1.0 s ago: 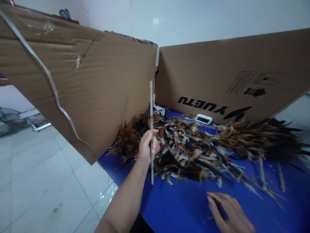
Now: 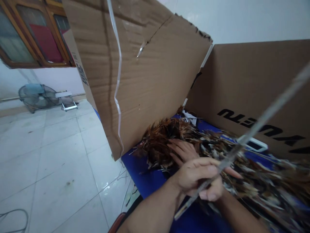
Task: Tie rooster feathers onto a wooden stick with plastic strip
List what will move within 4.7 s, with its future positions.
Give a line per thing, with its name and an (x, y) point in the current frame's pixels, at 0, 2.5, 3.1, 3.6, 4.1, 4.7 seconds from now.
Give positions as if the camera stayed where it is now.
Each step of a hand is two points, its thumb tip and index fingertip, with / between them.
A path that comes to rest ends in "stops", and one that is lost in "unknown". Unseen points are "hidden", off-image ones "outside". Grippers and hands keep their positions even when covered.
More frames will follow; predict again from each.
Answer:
wooden stick: (237, 149) (222, 170) (218, 165) (219, 165) (213, 164) (247, 180)
pile of brown feathers: (184, 149) (189, 155) (194, 158) (191, 157) (195, 159) (190, 152)
left hand: (215, 169)/(242, 174) (224, 169)/(237, 171) (218, 162)/(230, 165) (218, 162)/(230, 165) (214, 159)/(225, 160) (241, 184)/(254, 190)
right hand: (171, 153)/(166, 145) (257, 181)/(250, 189) (251, 186)/(239, 182) (240, 191)/(237, 197) outside/(307, 211) (228, 159)/(224, 151)

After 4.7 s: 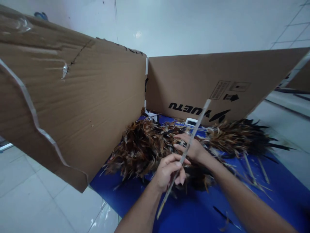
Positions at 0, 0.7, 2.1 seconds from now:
wooden stick: (184, 157) (180, 147) (188, 155)
bunch of black feathers: hidden (138, 130) (145, 140)
pile of brown feathers: (153, 149) (144, 153) (146, 153)
left hand: (181, 162)/(189, 163) (173, 161)/(184, 159) (182, 165)/(192, 164)
right hand: (176, 144)/(173, 139) (140, 135)/(141, 136) (149, 137)/(149, 132)

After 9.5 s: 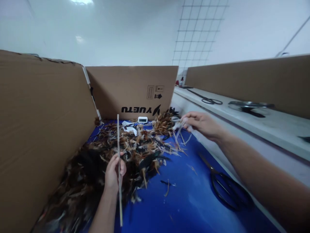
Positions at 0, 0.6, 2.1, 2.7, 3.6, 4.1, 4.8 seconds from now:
wooden stick: (120, 171) (124, 172) (131, 171) (162, 188) (127, 173) (125, 167) (196, 150)
translucent plastic strip: (181, 129) (177, 170) (194, 165) (195, 165) (191, 160) (195, 161) (233, 156)
pile of brown feathers: (107, 168) (107, 168) (107, 168) (107, 168) (108, 158) (108, 153) (108, 159)
left hand: (120, 158)/(123, 154) (128, 158)/(128, 155) (135, 161)/(133, 160) (165, 189)/(165, 192) (128, 176)/(133, 169) (125, 170)/(129, 163) (210, 172)/(202, 156)
right hand: (182, 121)/(182, 121) (193, 165)/(187, 163) (215, 158)/(215, 151) (205, 161)/(199, 156) (208, 158)/(205, 153) (220, 155)/(219, 148) (240, 133)/(247, 123)

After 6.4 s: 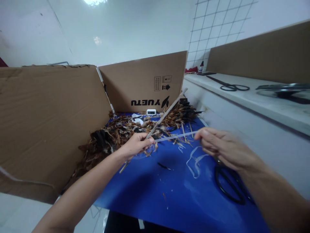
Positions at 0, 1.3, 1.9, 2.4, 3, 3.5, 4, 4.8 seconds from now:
wooden stick: (152, 132) (160, 154) (148, 157) (144, 157) (144, 159) (144, 159) (145, 160) (141, 173)
translucent plastic strip: (182, 136) (192, 167) (184, 156) stops
bunch of black feathers: (101, 138) (101, 138) (101, 138) (101, 138) (102, 132) (110, 123) (158, 107) (149, 118)
left hand: (156, 139)/(153, 144) (164, 161)/(162, 165) (150, 149)/(156, 153) (146, 152)/(150, 153) (146, 152)/(150, 154) (147, 151)/(150, 156) (146, 152)/(150, 151) (145, 148)/(149, 151)
right hand: (200, 131)/(196, 140) (188, 167)/(184, 152) (188, 161)/(185, 154) (107, 150)/(106, 154) (106, 145)/(106, 142) (109, 136)/(112, 138) (148, 125)/(152, 127) (145, 138)/(147, 141)

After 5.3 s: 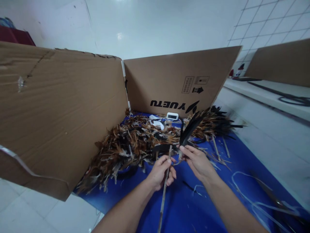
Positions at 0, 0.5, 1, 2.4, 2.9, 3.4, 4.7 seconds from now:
wooden stick: (164, 191) (164, 191) (165, 192) (157, 198) hidden hidden (155, 195)
bunch of black feathers: (190, 129) (183, 137) (179, 138) (172, 141) hidden hidden (162, 138)
single black feather: hidden hidden hidden hidden hidden (124, 131) (166, 129)
left hand: (171, 158)/(175, 161) (170, 158)/(174, 163) (170, 158)/(173, 165) (169, 158)/(169, 164) unknown
right hand: (179, 148)/(179, 151) (172, 153)/(176, 159) (170, 155)/(174, 161) (167, 158)/(173, 164) (129, 152)/(131, 153) (130, 143)/(131, 144) (167, 143)/(170, 141)

